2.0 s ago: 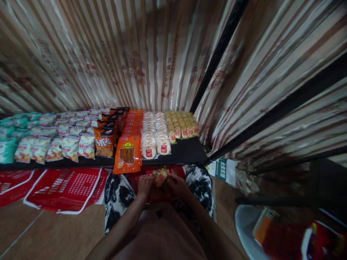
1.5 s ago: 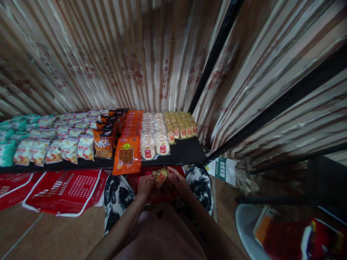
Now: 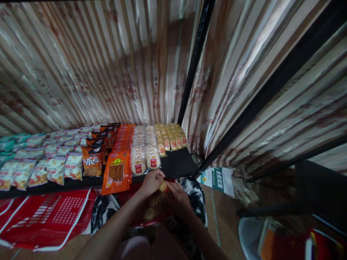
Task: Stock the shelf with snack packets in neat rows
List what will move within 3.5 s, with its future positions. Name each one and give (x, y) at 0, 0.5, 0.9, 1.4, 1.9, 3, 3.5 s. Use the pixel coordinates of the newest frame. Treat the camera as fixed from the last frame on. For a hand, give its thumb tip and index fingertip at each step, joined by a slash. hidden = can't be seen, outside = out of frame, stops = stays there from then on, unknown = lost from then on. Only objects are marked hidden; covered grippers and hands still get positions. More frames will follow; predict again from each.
small yellow snack packet with red label: (163, 186) (172, 168) (172, 156) (170, 150) stops
left hand: (160, 177)/(164, 178) (166, 168)/(170, 166) (169, 166)/(172, 161) (172, 159)/(169, 153) (171, 159)/(168, 152) (172, 158)/(170, 154) (173, 159)/(170, 154)
right hand: (165, 193)/(164, 181) (172, 172)/(174, 167) (173, 160)/(176, 155) (171, 152)/(174, 148) (169, 152)/(172, 150) (171, 156)/(170, 152) (172, 157)/(169, 152)

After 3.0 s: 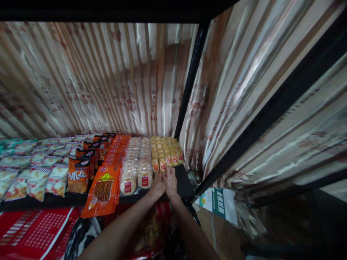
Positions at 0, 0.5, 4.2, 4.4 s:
left hand: (165, 177)/(163, 171) (166, 178)/(164, 172) (137, 226)/(137, 223) (133, 232)/(135, 227)
right hand: (165, 173)/(164, 169) (166, 174)/(163, 169) (130, 224)/(131, 224) (126, 229)/(127, 233)

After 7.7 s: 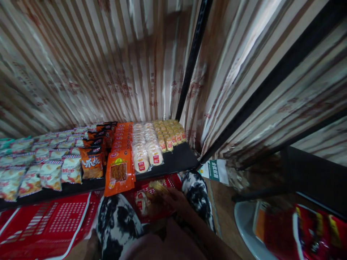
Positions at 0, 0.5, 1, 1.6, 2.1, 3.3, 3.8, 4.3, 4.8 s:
small yellow snack packet with red label: (158, 187) (160, 178) (169, 171) (172, 164) (177, 156) (177, 144) stops
right hand: (164, 194)/(160, 193) (165, 186)/(159, 183) (171, 177)/(167, 171) (177, 173)/(175, 165) (180, 163)/(179, 160) (180, 147)/(178, 146) (179, 148)/(178, 144) (179, 149)/(178, 144) (181, 146)/(180, 143)

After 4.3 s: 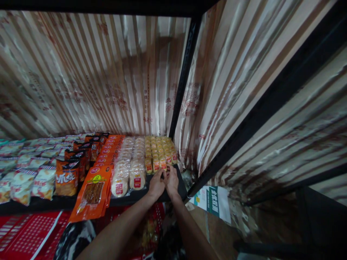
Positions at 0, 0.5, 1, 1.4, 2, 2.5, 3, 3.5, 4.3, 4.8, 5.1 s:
left hand: (161, 181)/(165, 170) (156, 188)/(163, 177) (131, 193)/(134, 178) (125, 184)/(122, 172) (128, 182)/(123, 170) (131, 181)/(130, 170) stops
right hand: (166, 172)/(166, 166) (168, 169)/(168, 165) (147, 180)/(148, 174) (140, 179)/(145, 169) (139, 179)/(145, 171) (140, 176)/(145, 167) (124, 151)/(128, 144) (123, 151)/(127, 145) (122, 147)/(127, 141) (122, 147)/(126, 141) (124, 145)/(129, 139)

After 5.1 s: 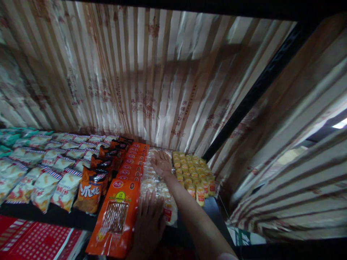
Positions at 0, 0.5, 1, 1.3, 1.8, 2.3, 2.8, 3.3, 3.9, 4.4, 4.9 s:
right hand: (151, 159)/(155, 152) (153, 157)/(159, 152) (154, 158)/(159, 153) (157, 158)/(160, 152) (159, 176)/(162, 168) (160, 173)/(163, 165) (157, 165)/(161, 159) (150, 167)/(151, 158) (148, 169)/(149, 159) (157, 169)/(157, 159) (169, 222)/(174, 206)

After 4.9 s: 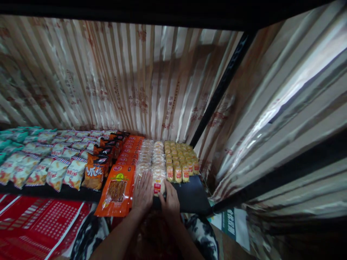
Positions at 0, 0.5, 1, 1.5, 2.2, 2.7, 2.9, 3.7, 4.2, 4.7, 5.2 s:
left hand: (151, 187)/(152, 176) (153, 189)/(153, 176) (153, 189)/(153, 177) (166, 187)/(169, 176) (183, 174)/(183, 162) stops
right hand: (160, 192)/(164, 181) (160, 188)/(163, 178) (160, 189)/(164, 179) (192, 169)/(197, 163) (193, 158)/(197, 157) (192, 158)/(194, 156) (193, 159)/(194, 156) (194, 158)/(192, 155) (194, 155)/(191, 154) (191, 154)/(193, 152) (191, 153)/(190, 150)

